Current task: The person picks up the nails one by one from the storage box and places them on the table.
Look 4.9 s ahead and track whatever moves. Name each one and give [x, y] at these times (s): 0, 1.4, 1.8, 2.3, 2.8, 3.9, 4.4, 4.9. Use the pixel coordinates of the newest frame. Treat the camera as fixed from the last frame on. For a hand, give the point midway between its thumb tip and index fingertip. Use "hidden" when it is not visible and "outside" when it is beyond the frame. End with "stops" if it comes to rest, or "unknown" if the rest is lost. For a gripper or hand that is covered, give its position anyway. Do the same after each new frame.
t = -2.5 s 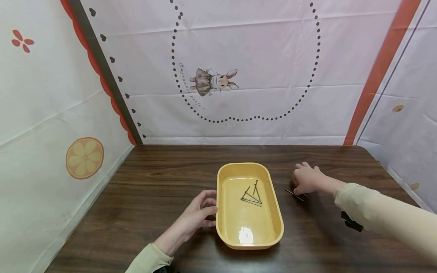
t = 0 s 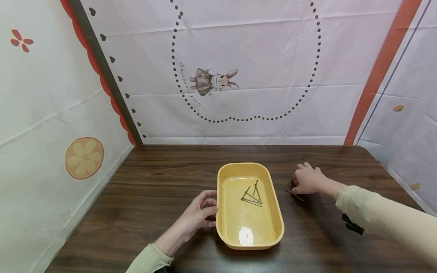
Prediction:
right hand: [294, 191] [295, 173] [293, 163] [290, 154] [283, 152] [258, 161] [251, 169] [245, 176]

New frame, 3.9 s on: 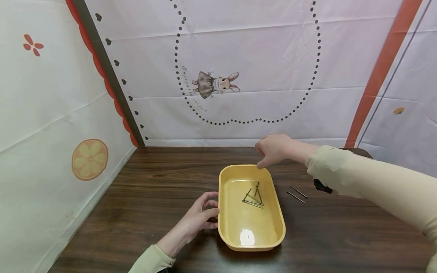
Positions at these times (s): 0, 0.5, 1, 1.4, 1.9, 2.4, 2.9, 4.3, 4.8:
dark metal nail: [253, 203] [253, 203] [253, 203] [253, 203] [253, 203] [253, 203] [253, 202] [254, 196] [254, 194]
right hand: [259, 163] [253, 170] [246, 177] [242, 186] [247, 192] [247, 199] [247, 199] [247, 193] [247, 192]

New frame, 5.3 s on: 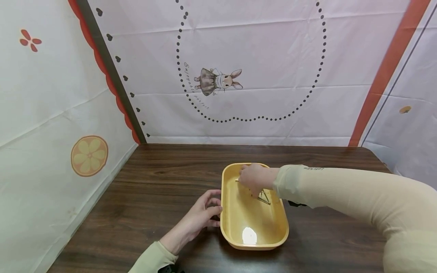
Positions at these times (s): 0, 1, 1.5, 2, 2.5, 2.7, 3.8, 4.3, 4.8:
dark metal nail: [255, 190] [254, 184] [258, 178] [266, 170] [278, 164] [285, 163] [301, 171] [305, 180] [305, 187]
right hand: [250, 192] [249, 186] [253, 179] [263, 170] [274, 166] [281, 164] [296, 170] [301, 179] [301, 185]

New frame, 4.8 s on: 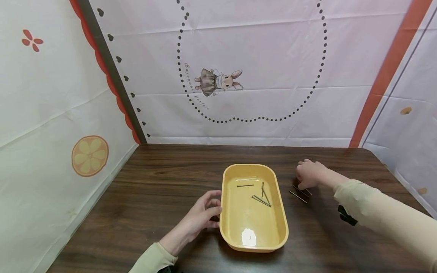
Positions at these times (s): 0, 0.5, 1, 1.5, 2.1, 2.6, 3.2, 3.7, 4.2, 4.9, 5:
right hand: [301, 186] [301, 186] [301, 187] [300, 187] [301, 187] [301, 187] [301, 187] [301, 180] [303, 172] [302, 160] [301, 158]

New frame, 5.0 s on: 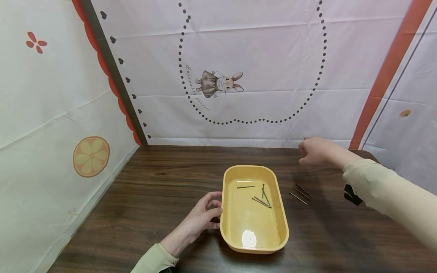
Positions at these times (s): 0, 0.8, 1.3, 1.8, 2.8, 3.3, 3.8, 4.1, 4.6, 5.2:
right hand: [301, 159] [286, 151] [274, 152] [258, 156] [241, 164] [240, 171] [238, 178] [240, 184] [242, 187] [243, 189]

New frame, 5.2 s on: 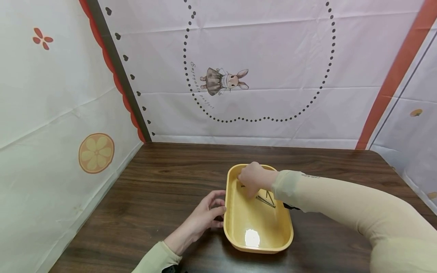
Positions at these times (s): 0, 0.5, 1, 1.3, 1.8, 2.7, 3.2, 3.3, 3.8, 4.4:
dark metal nail: [249, 186] [250, 190] [250, 190] [250, 190] [251, 190] [253, 186] [253, 176] [253, 176] [256, 174] [268, 169]
right hand: [247, 188] [247, 190] [246, 189] [246, 189] [246, 190] [250, 184] [250, 177] [251, 176] [253, 173] [266, 167]

